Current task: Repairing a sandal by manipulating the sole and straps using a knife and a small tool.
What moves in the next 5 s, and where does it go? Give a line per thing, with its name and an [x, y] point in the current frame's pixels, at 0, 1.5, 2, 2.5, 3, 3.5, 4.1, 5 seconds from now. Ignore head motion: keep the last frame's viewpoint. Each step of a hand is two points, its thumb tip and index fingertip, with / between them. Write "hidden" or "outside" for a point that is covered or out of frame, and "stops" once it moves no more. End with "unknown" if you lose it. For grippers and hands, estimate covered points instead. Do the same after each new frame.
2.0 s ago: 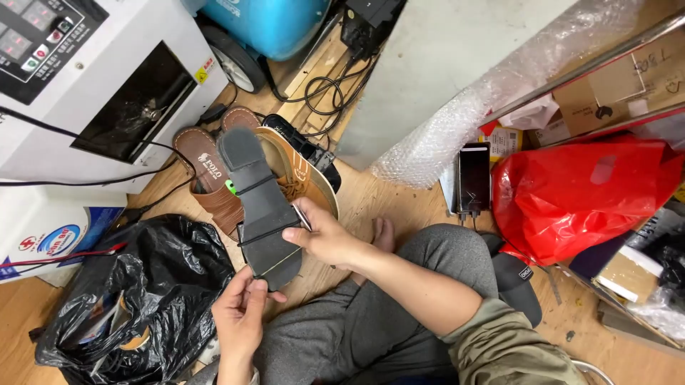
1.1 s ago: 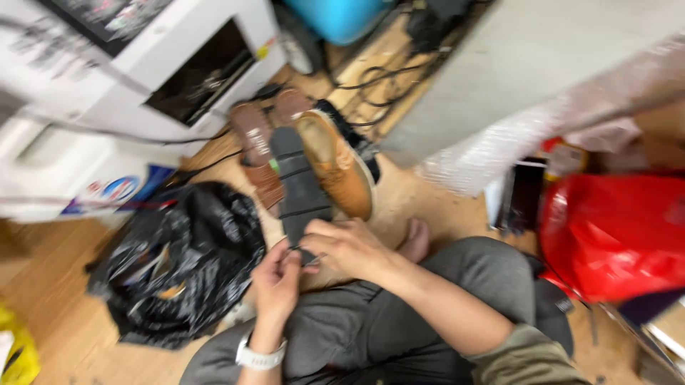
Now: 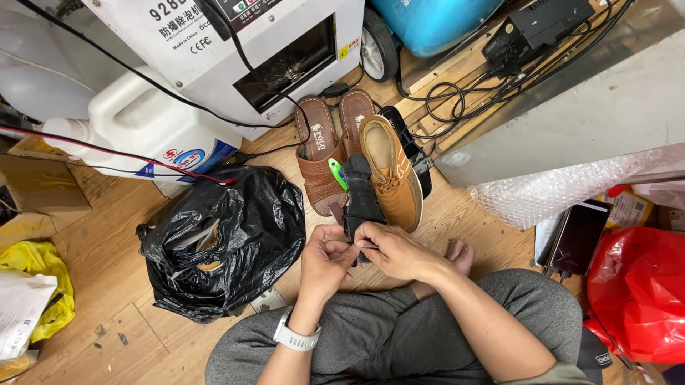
left hand: [355, 250]/[342, 236] [329, 259]/[342, 261] [350, 262]/[338, 265] [337, 240]/[350, 241] [341, 252]/[344, 247] [345, 246]/[340, 246] [349, 232]/[342, 234] [344, 249]/[340, 229]
right hand: [362, 245]/[363, 244] [353, 242]/[352, 241] [355, 242]/[353, 237] [355, 241]/[350, 243] [355, 241]/[353, 245] [358, 239]/[354, 246] [356, 239]/[350, 229] [357, 243]/[358, 237]

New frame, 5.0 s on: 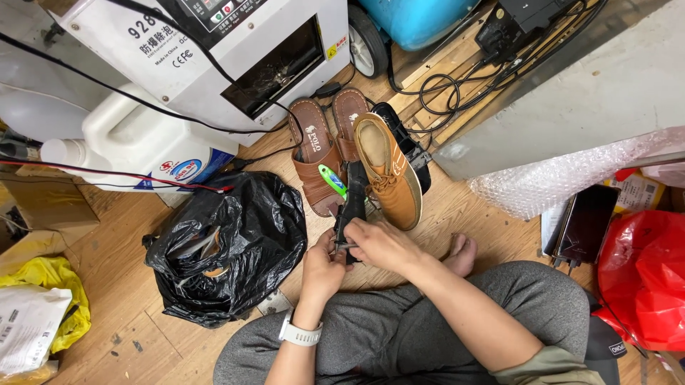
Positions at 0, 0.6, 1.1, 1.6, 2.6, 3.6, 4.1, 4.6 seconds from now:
small thin metal tool: [347, 246] [349, 253] [359, 246] [429, 195] [361, 254] [358, 295] [360, 301] [355, 287]
left hand: [341, 253]/[337, 233] [345, 266]/[340, 245] [342, 272]/[333, 247] [339, 271]/[327, 244] [350, 274]/[336, 244] [345, 272]/[334, 244] [341, 273]/[334, 245] [346, 277]/[334, 246]
right hand: [353, 247]/[354, 241] [357, 240]/[357, 233] [373, 235]/[367, 230] [440, 202]/[416, 183] [365, 256]/[360, 253] [375, 286]/[347, 280] [358, 293]/[352, 286] [365, 270]/[351, 258]

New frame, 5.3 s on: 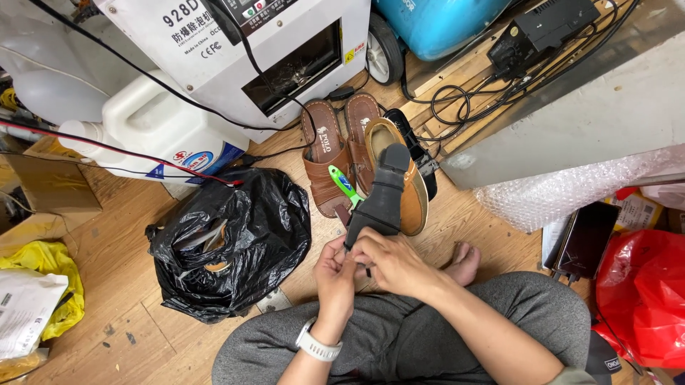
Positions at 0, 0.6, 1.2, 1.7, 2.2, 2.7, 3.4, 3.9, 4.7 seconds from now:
black sandal: [381, 206] [400, 208] [397, 216] [395, 214] [373, 228] [337, 227] [341, 219] [345, 220] [349, 223]
small thin metal tool: [405, 236] [429, 203] [416, 228] [417, 229] [401, 240] [375, 250] [353, 268] [354, 263] [358, 297]
left hand: [356, 259]/[351, 236] [364, 239]/[367, 237] [369, 246]/[362, 243] [366, 251]/[361, 245] [340, 237]/[362, 235] [322, 240]/[344, 213] [327, 239]/[342, 214] [327, 238]/[337, 213] [335, 239]/[344, 215]
right hand: [377, 259]/[364, 253] [400, 222]/[412, 217] [396, 235]/[400, 228] [395, 234]/[397, 224] [382, 258]/[373, 234] [416, 261]/[381, 240] [371, 272]/[378, 265] [372, 257]/[376, 265] [357, 267]/[346, 265]

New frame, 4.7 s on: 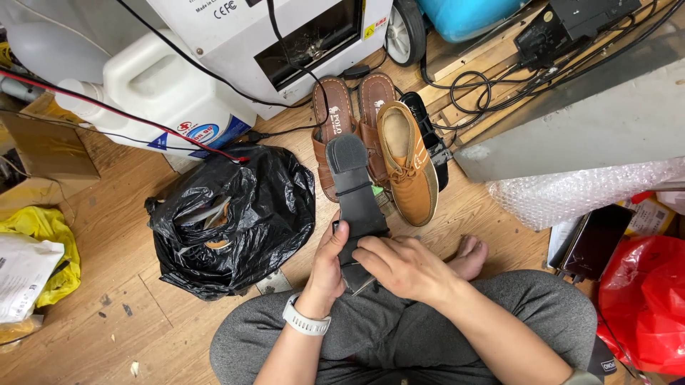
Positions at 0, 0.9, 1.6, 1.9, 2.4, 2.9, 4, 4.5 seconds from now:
black sandal: [358, 211] [352, 214] [361, 214] [361, 216] [354, 213] [340, 209] [349, 201] [351, 203]
small thin metal tool: [364, 286] hidden [370, 254] [371, 260] [365, 292] [358, 297] [376, 282] [390, 261]
left hand: [341, 226]/[351, 202] [343, 223]/[354, 203] [349, 230]/[356, 206] [347, 229]/[354, 206] [342, 227]/[353, 208] [328, 227]/[340, 211] [360, 277]/[343, 211] [360, 269]/[349, 214]
right hand: [365, 255]/[353, 253] [434, 222]/[412, 209] [387, 251]/[378, 255] [386, 257]/[377, 260] [380, 286]/[372, 284] [369, 288]/[362, 285] [386, 267]/[370, 255] [397, 263]/[381, 257]

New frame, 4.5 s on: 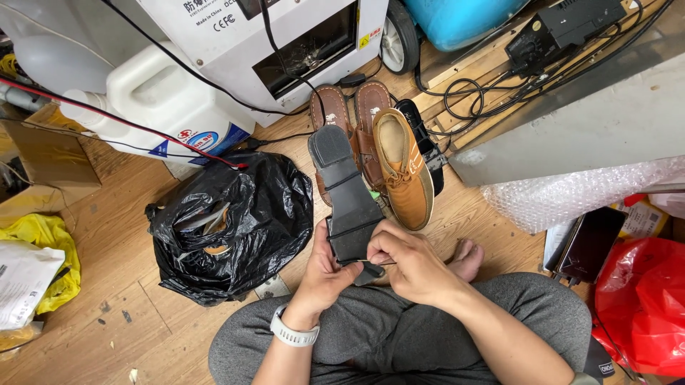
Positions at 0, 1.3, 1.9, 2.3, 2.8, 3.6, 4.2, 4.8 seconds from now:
black sandal: [348, 205] [355, 206] [365, 208] [360, 210] [361, 210] [356, 208] stops
small thin metal tool: [387, 262] [384, 271] [379, 273] [378, 259] [459, 203] [377, 261] [385, 269] [380, 290]
left hand: [358, 270]/[347, 216] [349, 263]/[343, 223] [353, 267]/[351, 223] [353, 265]/[350, 220] [352, 266]/[351, 219] [350, 262]/[346, 216] [354, 258]/[347, 217] [348, 255]/[341, 219]
right hand: [395, 264]/[378, 258] [376, 253]/[368, 255] [375, 262]/[371, 261] [388, 230]/[377, 225] [462, 191]/[446, 171] [397, 251]/[384, 252] [392, 257]/[389, 262] [387, 274]/[385, 278]

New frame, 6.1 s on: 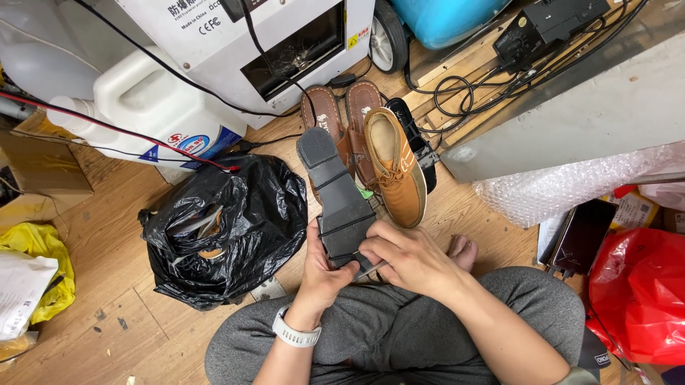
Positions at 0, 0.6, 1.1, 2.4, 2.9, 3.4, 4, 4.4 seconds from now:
black sandal: [338, 201] [340, 205] [340, 207] [353, 210] [355, 210] [353, 208] [348, 209] [340, 205]
small thin metal tool: [371, 268] [384, 258] [384, 268] [388, 238] [379, 245] [371, 252] [371, 253] [367, 282]
left hand: [360, 266]/[333, 219] [356, 252]/[333, 220] [352, 257]/[332, 222] [349, 260]/[342, 218] [348, 262]/[343, 220] [347, 260]/[340, 219] [344, 257]/[337, 217] [334, 259]/[331, 215]
right hand: [370, 253]/[374, 259] [369, 256]/[371, 256] [381, 268]/[375, 271] [399, 219]/[387, 209] [393, 240]/[371, 241] [402, 247]/[379, 248] [397, 251]/[383, 252] [390, 273]/[378, 269]

